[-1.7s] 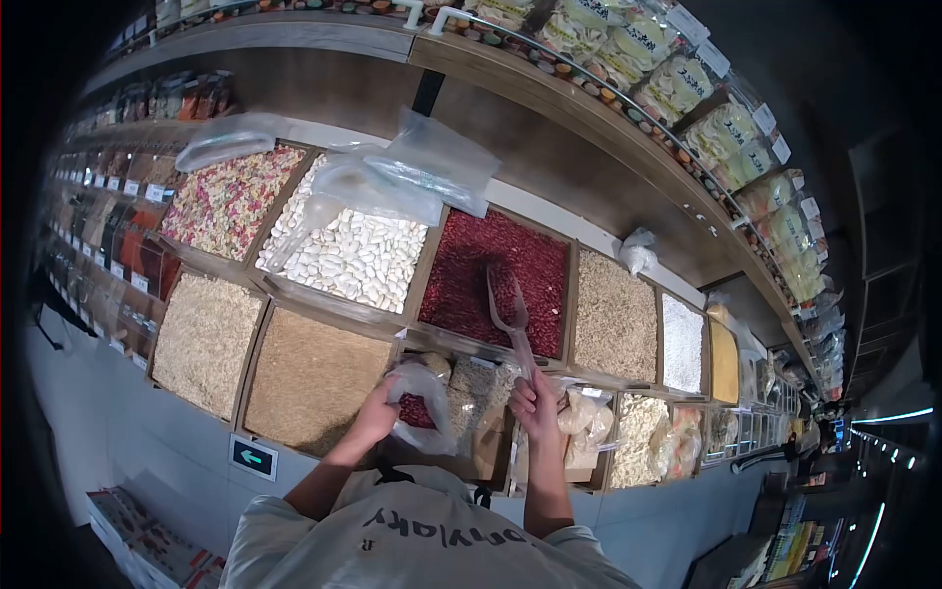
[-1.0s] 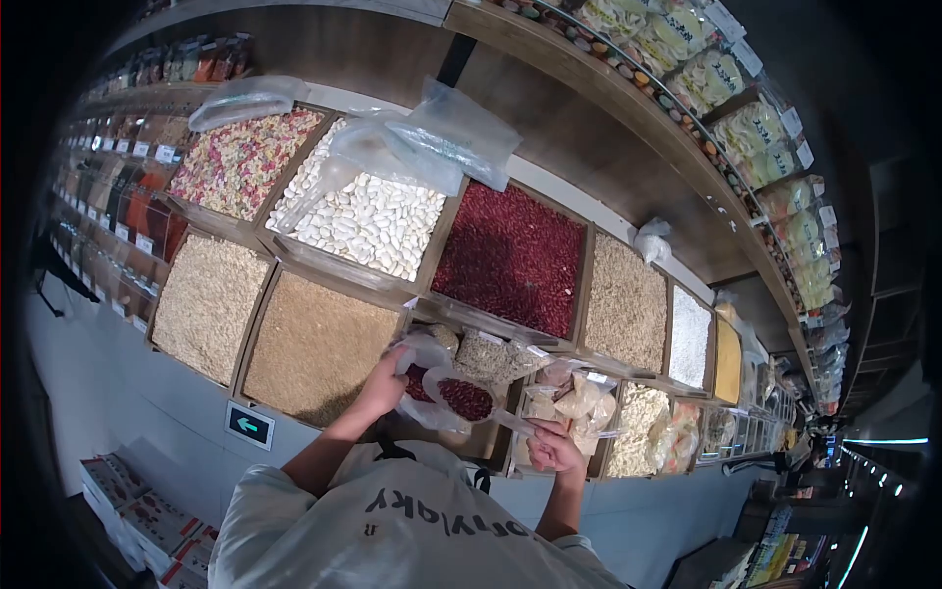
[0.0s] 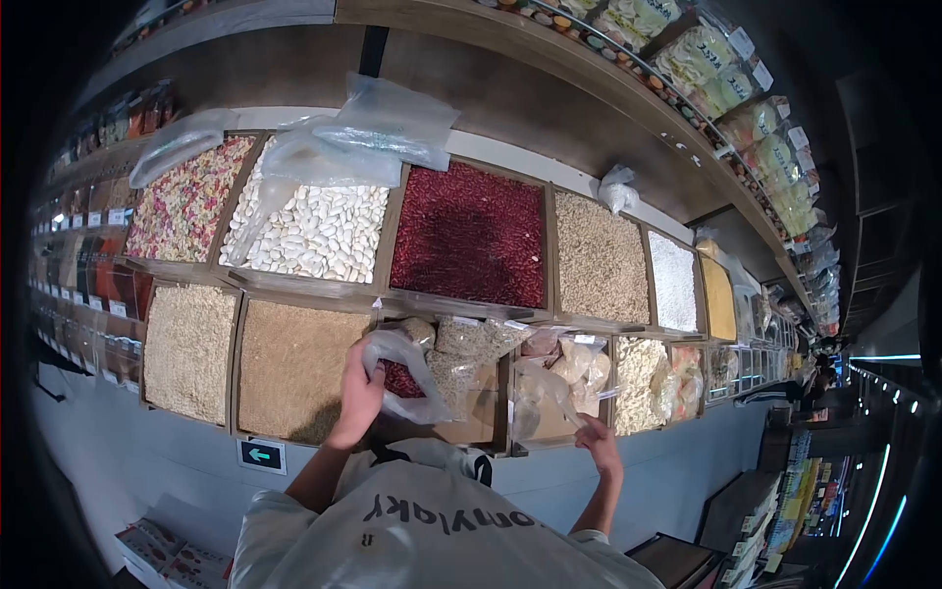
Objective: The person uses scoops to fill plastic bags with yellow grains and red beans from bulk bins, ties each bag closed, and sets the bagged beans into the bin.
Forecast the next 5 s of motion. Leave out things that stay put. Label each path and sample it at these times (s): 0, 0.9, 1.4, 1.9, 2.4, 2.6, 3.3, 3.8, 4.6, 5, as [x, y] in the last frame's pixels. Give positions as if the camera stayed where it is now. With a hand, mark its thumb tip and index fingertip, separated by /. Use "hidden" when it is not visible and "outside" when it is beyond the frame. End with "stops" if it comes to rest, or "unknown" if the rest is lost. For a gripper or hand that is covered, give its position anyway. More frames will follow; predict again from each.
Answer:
plastic bag of red beans: [403, 378] [405, 384] [439, 401] [444, 403] [459, 413] [458, 413] [458, 420] [462, 420] [455, 414] [472, 439]
left hand: [378, 369]/[369, 341] [398, 405]/[401, 393] [365, 364]/[367, 373] [422, 372]/[419, 368] [414, 385]/[402, 387] [393, 385]/[396, 382] [399, 399]/[397, 393] [415, 391]/[421, 392] [375, 373]/[386, 359] [458, 423]/[480, 396]
right hand: [577, 437]/[575, 417] [419, 389]/[421, 374] [500, 398]/[507, 417] [491, 436]/[499, 424] [522, 421]/[522, 409] [532, 413]/[527, 406] [519, 419]/[526, 416] [524, 414]/[520, 419] [535, 423]/[534, 414] [503, 424]/[498, 416]

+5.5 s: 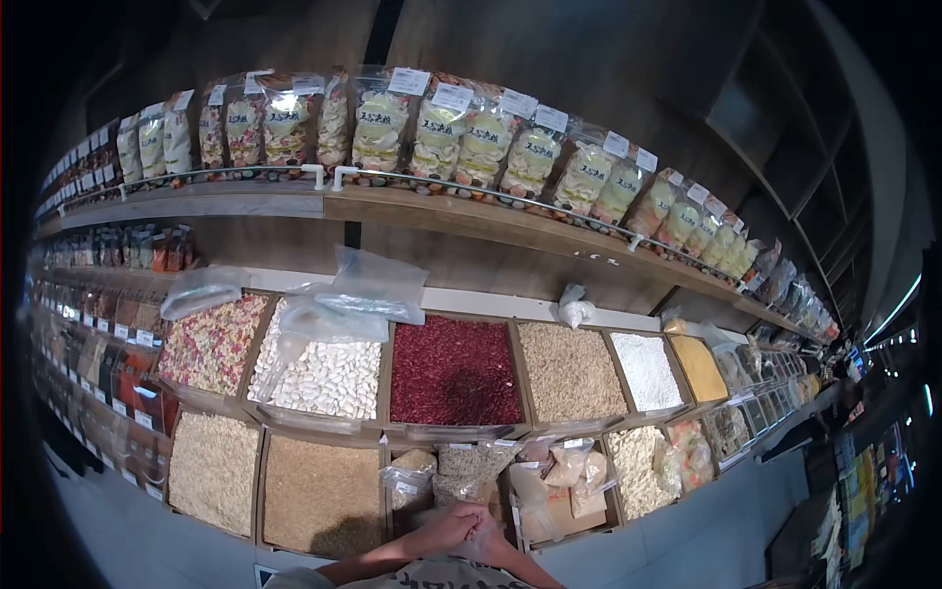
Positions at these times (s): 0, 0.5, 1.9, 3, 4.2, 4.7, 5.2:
plastic bag of red beans: [468, 539] [472, 515] [449, 516] [466, 525] [442, 490] [436, 473] [425, 475]
left hand: [476, 519]/[478, 528] [473, 471]/[485, 456] [461, 544]/[467, 540] [471, 521]/[482, 495] [445, 490]/[467, 504] [446, 471]/[466, 460] [428, 457]/[461, 468]
right hand: [463, 537]/[468, 507] [480, 487]/[471, 504] [435, 507]/[439, 487] [446, 522]/[455, 511] [467, 534]/[463, 489] [467, 507]/[464, 488] [464, 519]/[481, 479]

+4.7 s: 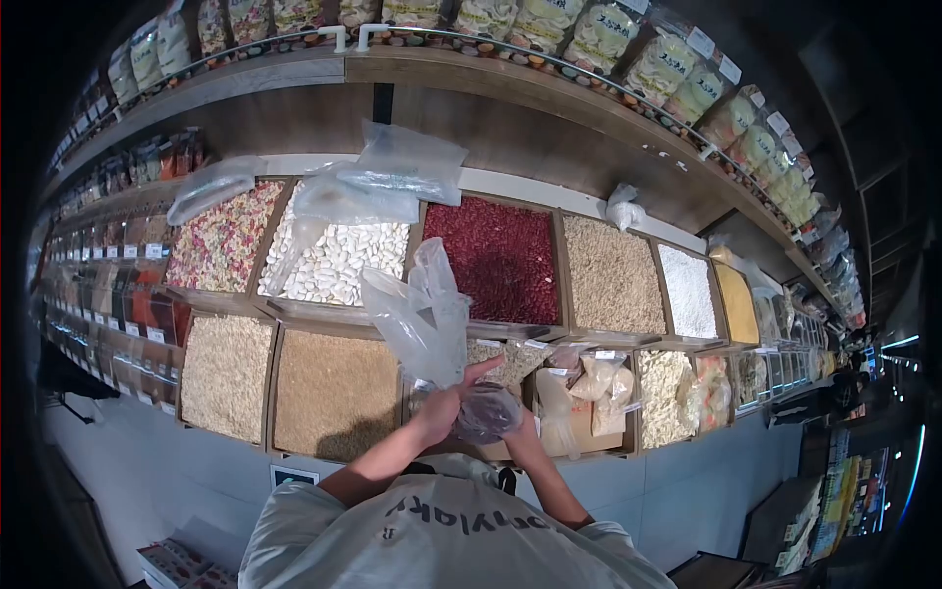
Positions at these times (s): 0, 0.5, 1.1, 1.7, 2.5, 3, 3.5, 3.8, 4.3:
plastic bag of red beans: [461, 377] [449, 380] [500, 412] [502, 426] [508, 430] [529, 457] [485, 412] [469, 458] [462, 447]
left hand: [472, 376]/[496, 365] [453, 359]/[489, 374] [466, 408]/[481, 397] [494, 426]/[494, 376] [484, 424]/[499, 397] [495, 431]/[520, 406] [471, 407]/[478, 401] [479, 426]/[482, 424] [460, 420]/[469, 431]
right hand: [491, 419]/[489, 395] [486, 432]/[510, 388] [535, 408]/[513, 397] [543, 410]/[514, 398] [489, 416]/[463, 413] [542, 409]/[518, 404] [499, 422]/[485, 420] [496, 474]/[464, 457] [484, 432]/[474, 420]

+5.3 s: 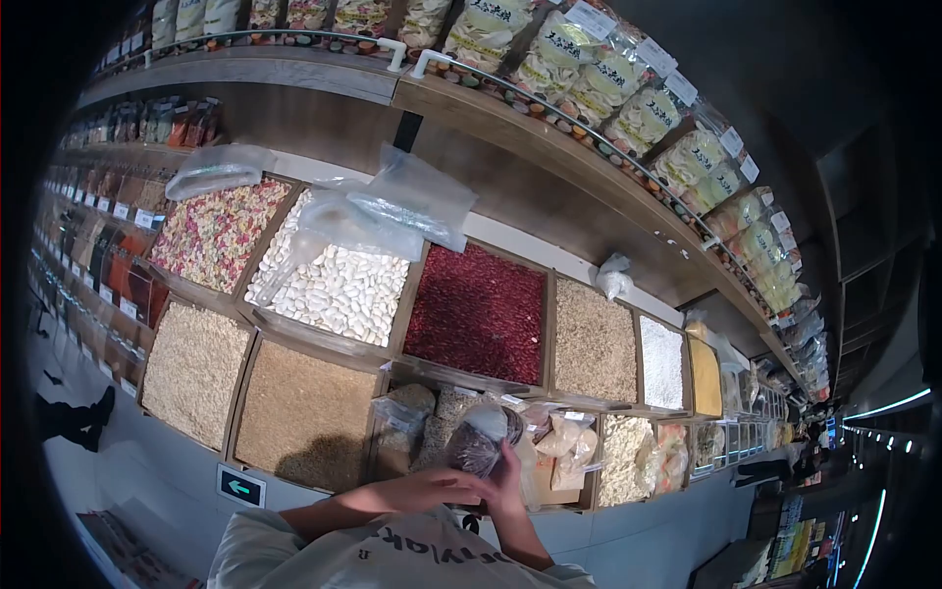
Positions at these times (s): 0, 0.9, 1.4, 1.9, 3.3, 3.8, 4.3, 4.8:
plastic bag of red beans: [480, 442] [483, 302] stops
left hand: [476, 494]/[494, 487] [453, 468]/[455, 470] [468, 474]/[465, 474] [456, 466]/[455, 462] [446, 485]/[455, 468] stops
right hand: [504, 439]/[483, 430] [345, 509]/[327, 489] [329, 559]/[304, 539] [350, 474]/[318, 453] [495, 229]/[497, 232] [455, 214]/[454, 212] [415, 201]/[407, 195] [448, 214]/[441, 210]

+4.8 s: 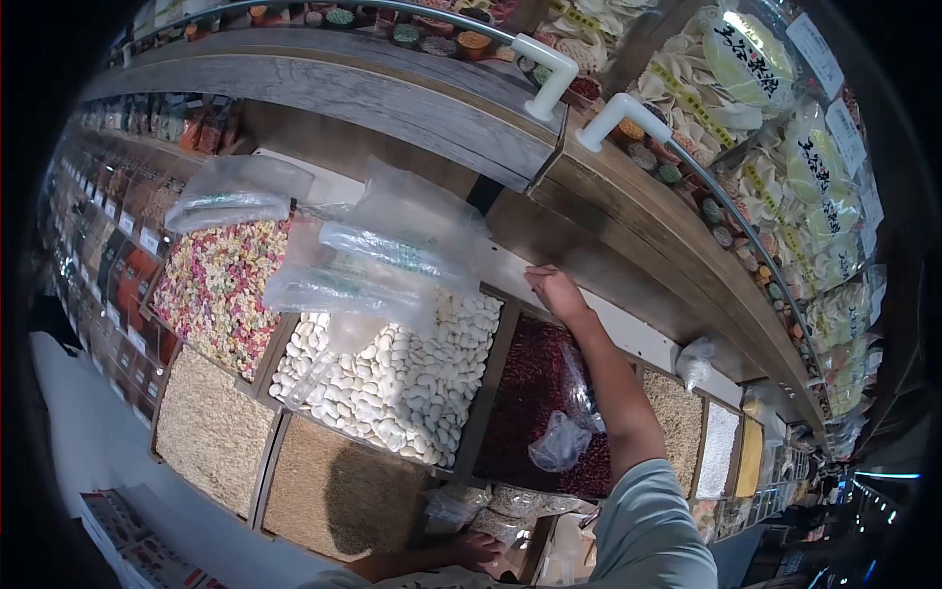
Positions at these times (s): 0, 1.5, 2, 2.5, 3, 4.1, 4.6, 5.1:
right hand: [534, 282]/[526, 274] [539, 287]/[532, 275] [528, 291]/[534, 284] [532, 284]/[533, 280] [528, 286]/[531, 285] [503, 275]/[492, 245] [517, 278]/[508, 275] [516, 276]/[511, 274]

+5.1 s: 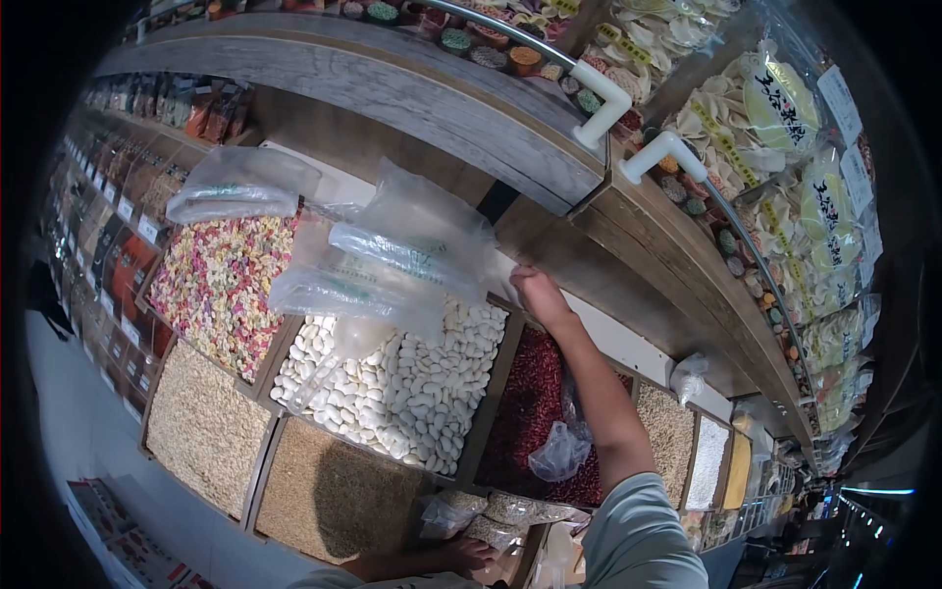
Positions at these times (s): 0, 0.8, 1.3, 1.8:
right hand: [522, 287]/[517, 284] [525, 289]/[520, 285] [568, 286]/[568, 284] [641, 505]/[641, 489]

